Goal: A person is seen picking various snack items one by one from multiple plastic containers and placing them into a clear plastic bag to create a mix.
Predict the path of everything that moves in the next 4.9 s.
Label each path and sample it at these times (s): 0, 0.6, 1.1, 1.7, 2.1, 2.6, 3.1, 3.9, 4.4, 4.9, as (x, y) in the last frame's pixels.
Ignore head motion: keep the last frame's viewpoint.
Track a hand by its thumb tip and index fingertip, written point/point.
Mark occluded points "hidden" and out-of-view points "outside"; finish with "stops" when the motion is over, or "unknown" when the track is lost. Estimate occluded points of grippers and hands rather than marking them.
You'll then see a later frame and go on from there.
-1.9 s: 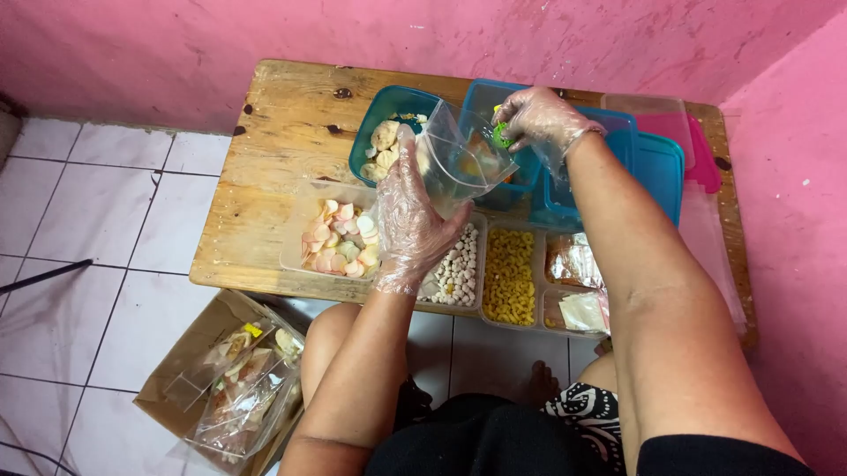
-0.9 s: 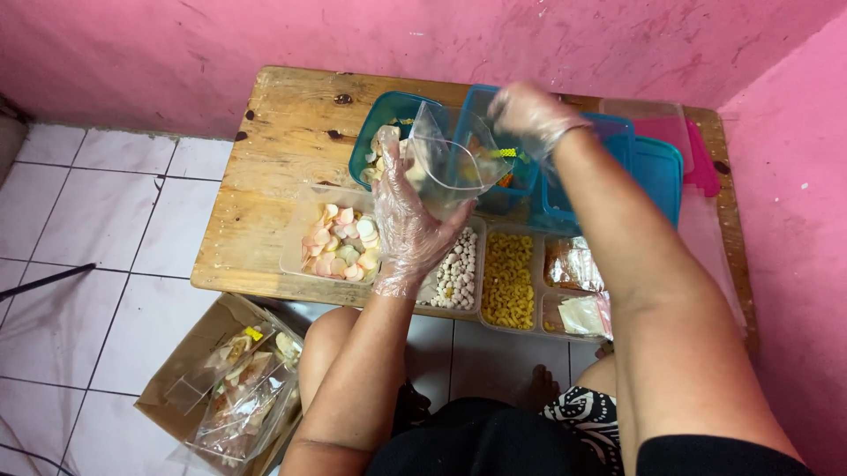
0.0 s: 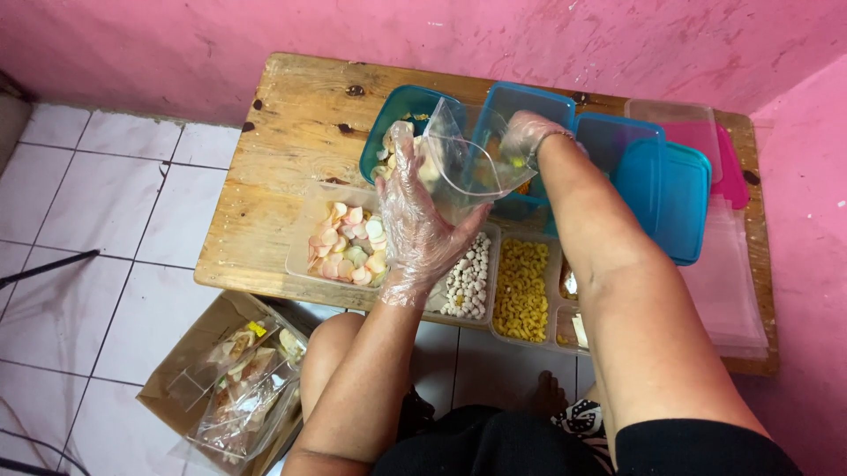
clear plastic snack bag: (466, 164) (470, 163) (472, 164) (469, 161) (445, 152) (460, 158) (457, 156) (531, 146) (545, 165) (518, 177)
green lattice cracker: hidden hidden hidden hidden hidden hidden hidden (445, 173) (465, 187) (452, 194)
yellow lattice cracker: (517, 163) (521, 142) (524, 120) hidden hidden hidden hidden (479, 190) (495, 208) (485, 197)
orange lattice cracker: hidden hidden hidden hidden hidden hidden (511, 72) (433, 178) (452, 185) (438, 185)
white lattice ring cracker: hidden hidden hidden hidden hidden hidden hidden (472, 200) (491, 214) (479, 206)
left hand: (496, 203)/(405, 138) (492, 204)/(417, 142) (489, 209)/(417, 146) (491, 202)/(429, 151) (472, 196)/(378, 140) (481, 203)/(390, 139) (480, 197)/(391, 140) (400, 196)/(428, 141) (458, 208)/(464, 189) (444, 195)/(469, 190)
right hand: (510, 148)/(519, 148) (503, 158)/(508, 150) (507, 105)/(503, 84) (503, 71)/(506, 72) (515, 151)/(525, 143) (505, 153)/(502, 145) (507, 93)/(504, 52) (610, 183)/(610, 168) (618, 182)/(617, 161) (583, 179)/(580, 168)

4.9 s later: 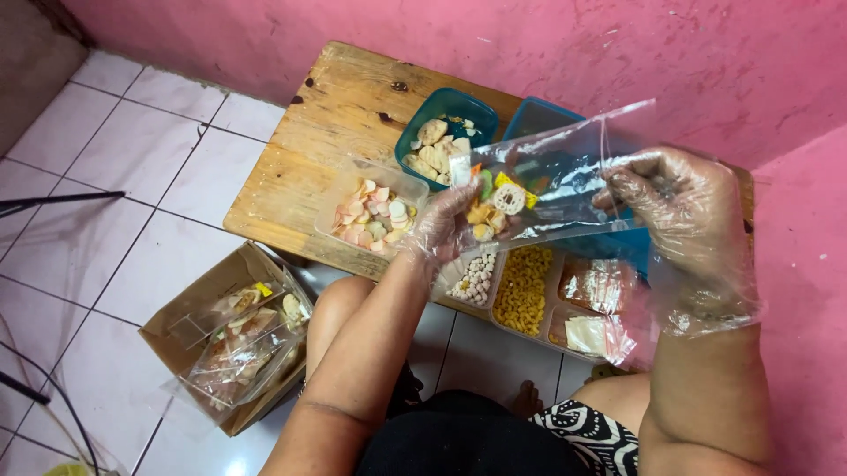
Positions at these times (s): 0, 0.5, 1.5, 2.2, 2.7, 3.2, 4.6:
clear plastic snack bag: (549, 178) (419, 93) (465, 88) (500, 139) (532, 210) (538, 230) (535, 230)
green lattice cracker: (486, 184) (360, 135) (390, 124) (435, 157) (477, 205) (492, 213) (484, 211)
yellow lattice cracker: (516, 190) (380, 120) (400, 111) (446, 146) (489, 200) (501, 215) (508, 217)
orange lattice cracker: (475, 173) (358, 156) (379, 122) (423, 147) (469, 191) (481, 209) (473, 208)
white lattice ring cracker: (508, 198) (383, 131) (419, 120) (461, 157) (499, 215) hidden hidden
large beige oval cracker: hidden hidden hidden (652, 69) (557, 217) (529, 245) (520, 233)
left hand: (476, 186)/(497, 187) (341, 130)/(373, 127) (372, 113)/(405, 122) (427, 154)/(443, 148) (477, 196)/(471, 193) (492, 228)/(486, 213) (483, 233)/(478, 211)
right hand: (610, 184)/(609, 174) outside (495, 99)/(484, 75) (655, 63)/(686, 42) (582, 207)/(573, 188) (560, 263)/(550, 231) (555, 252)/(547, 233)

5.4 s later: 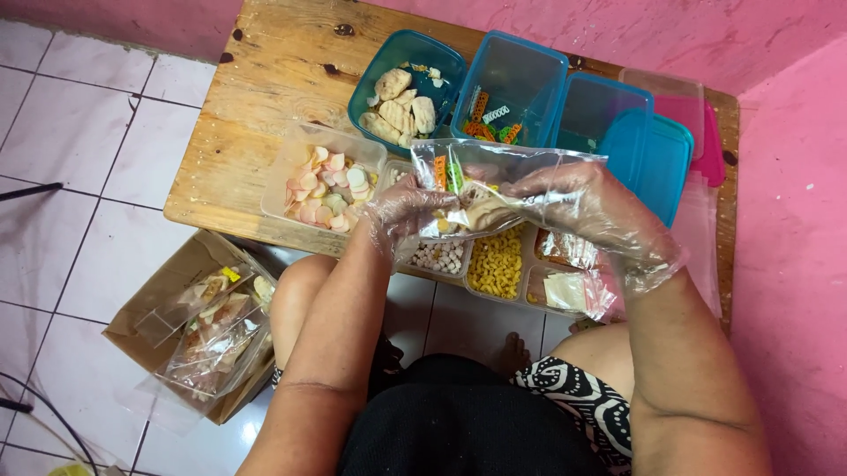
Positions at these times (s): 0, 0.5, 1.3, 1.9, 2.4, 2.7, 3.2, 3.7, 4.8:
clear plastic snack bag: (503, 189) (502, 189) (511, 192) (432, 135) (380, 124) (390, 122) (393, 120) (396, 127) (459, 179)
green lattice cracker: (455, 175) (448, 172) (446, 174) (358, 135) (306, 127) (320, 128) (321, 124) (329, 131) (400, 168)
yellow lattice cracker: hidden hidden (475, 185) (387, 139) (336, 128) (350, 129) (352, 127) (359, 132) (423, 173)
orange lattice cracker: (441, 173) (434, 169) (434, 170) (345, 136) (291, 126) (305, 128) (308, 125) (315, 128) (388, 166)
white lattice ring cracker: hidden hidden (467, 190) (384, 149) (332, 138) (345, 141) (347, 138) (353, 141) (417, 182)
large beige oval cracker: (487, 208) (481, 211) (483, 212) (405, 168) (356, 155) (369, 158) (372, 154) (375, 160) (434, 201)
left hand: (452, 202)/(449, 179) (457, 193)/(451, 170) (443, 198)/(454, 174) (363, 159)/(349, 137) (311, 151)/(298, 131) (317, 151)/(305, 130) (322, 149)/(307, 124) (333, 153)/(323, 132) (401, 189)/(393, 165)
right hand: (522, 209)/(506, 193) (515, 221)/(507, 200) (591, 211)/(556, 190) (496, 224)/(479, 221) (365, 140)/(374, 140) (351, 130)/(362, 133) (371, 146)/(370, 150) (425, 157)/(431, 154) (510, 178)/(513, 156)

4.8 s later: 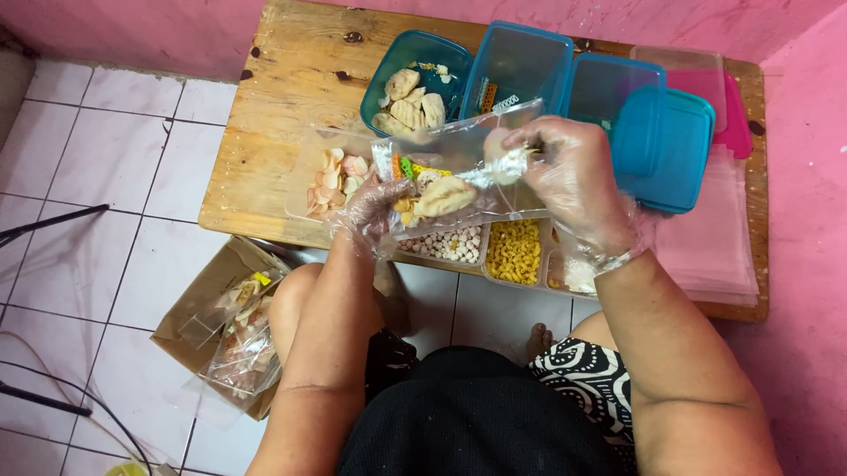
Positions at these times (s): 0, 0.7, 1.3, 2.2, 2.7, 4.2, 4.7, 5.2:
clear plastic snack bag: (463, 172) (485, 172) (490, 184) (499, 183) (523, 158) (483, 148) (497, 155) (500, 167)
green lattice cracker: (408, 168) (431, 176) (438, 185) (442, 189) (471, 167) (426, 158) (438, 167) (442, 168)
orange lattice cracker: (396, 167) (420, 177) (430, 188) (432, 191) (461, 169) (415, 162) (429, 170) (433, 171)
large beige oval cracker: (445, 197) (465, 199) (471, 208) (475, 208) (506, 183) (474, 173) (488, 188) (490, 195)
handful of pale round crackers: (506, 153) (473, 170) (471, 179) (471, 178) (495, 152) (453, 157) (465, 160) (474, 161)
left hand: (410, 188)/(401, 165) (441, 189)/(440, 177) (441, 211)/(453, 185) (446, 213)/(456, 185) (453, 189)/(465, 172) (423, 178)/(424, 158) (441, 195)/(441, 168) (457, 191)/(431, 176)
right hand: (509, 165)/(508, 143) (528, 159)/(516, 153) (547, 182)/(522, 167) (578, 170)/(549, 156) (587, 160)/(585, 142) (564, 150)/(570, 128) (557, 167)/(559, 156) (532, 213)/(525, 178)

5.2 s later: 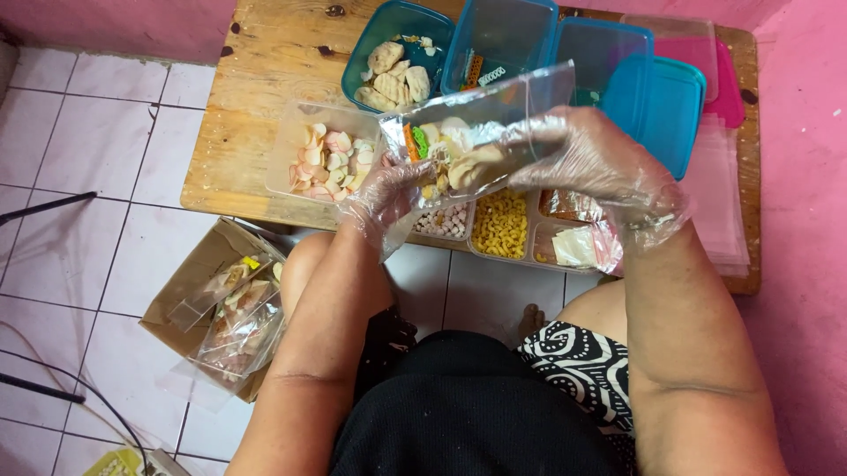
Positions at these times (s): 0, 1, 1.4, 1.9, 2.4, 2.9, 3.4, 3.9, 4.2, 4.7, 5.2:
clear plastic snack bag: (479, 138) (456, 158) (468, 167) (487, 174) (458, 145) (468, 138) (614, 82) (625, 56) (624, 80) (623, 84) (633, 84)
large beige oval cracker: (470, 167) (436, 180) (449, 189) (465, 191) (500, 160) (546, 119) (600, 70) (614, 49) (617, 74) (591, 89) (602, 87)
left hand: (438, 165)/(413, 152) (420, 126)/(375, 119) (435, 138)/(398, 119) (469, 183)/(447, 118) (457, 169)/(444, 125) (459, 163)/(449, 124) (445, 147)/(430, 115) (443, 140)/(426, 115) (443, 141)/(428, 121) (447, 144)/(432, 124) (455, 180)/(450, 164)
right hand: (510, 180)/(502, 146) (477, 183)/(477, 176) (482, 192)/(485, 190) (510, 191)/(511, 185) (480, 151)/(478, 133) (469, 167)/(463, 113) (686, 105)/(715, 69) (667, 40)/(691, 22) (667, 69)/(674, 63) (666, 87)/(686, 64) (588, 187)/(593, 194)

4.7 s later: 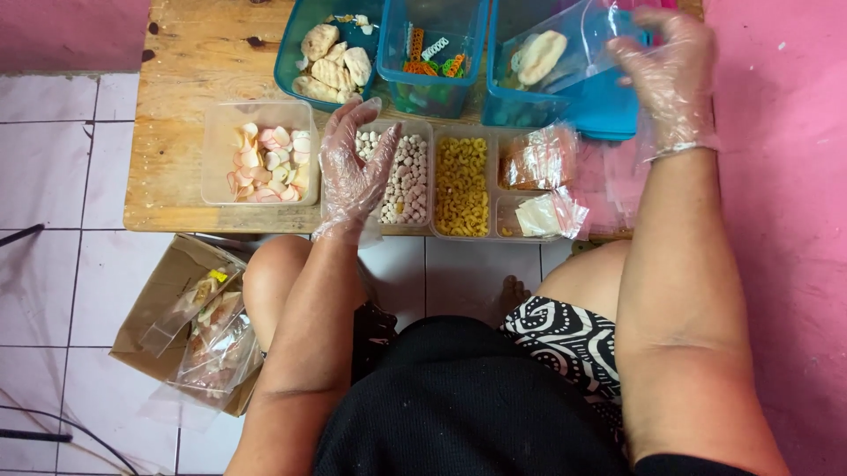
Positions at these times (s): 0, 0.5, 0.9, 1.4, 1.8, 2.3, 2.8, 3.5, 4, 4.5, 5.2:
left hand: (396, 132)/(378, 113) (411, 169)/(404, 153) (376, 308)/(365, 295) (333, 263)/(331, 247) (398, 208)/(390, 195) (464, 173)/(457, 165) (405, 174)/(402, 145) (161, 407)/(160, 403) unknown
right hand: (616, 46)/(634, 19) (547, 160)/(554, 167) (618, 322)/(618, 304) (608, 209)/(609, 194) (592, 162)/(616, 152) (586, 157)/(593, 145) (582, 141)/(584, 147) (587, 166)/(578, 157) (586, 166)/(581, 157) (585, 145)/(579, 148) (621, 114)/(618, 106)

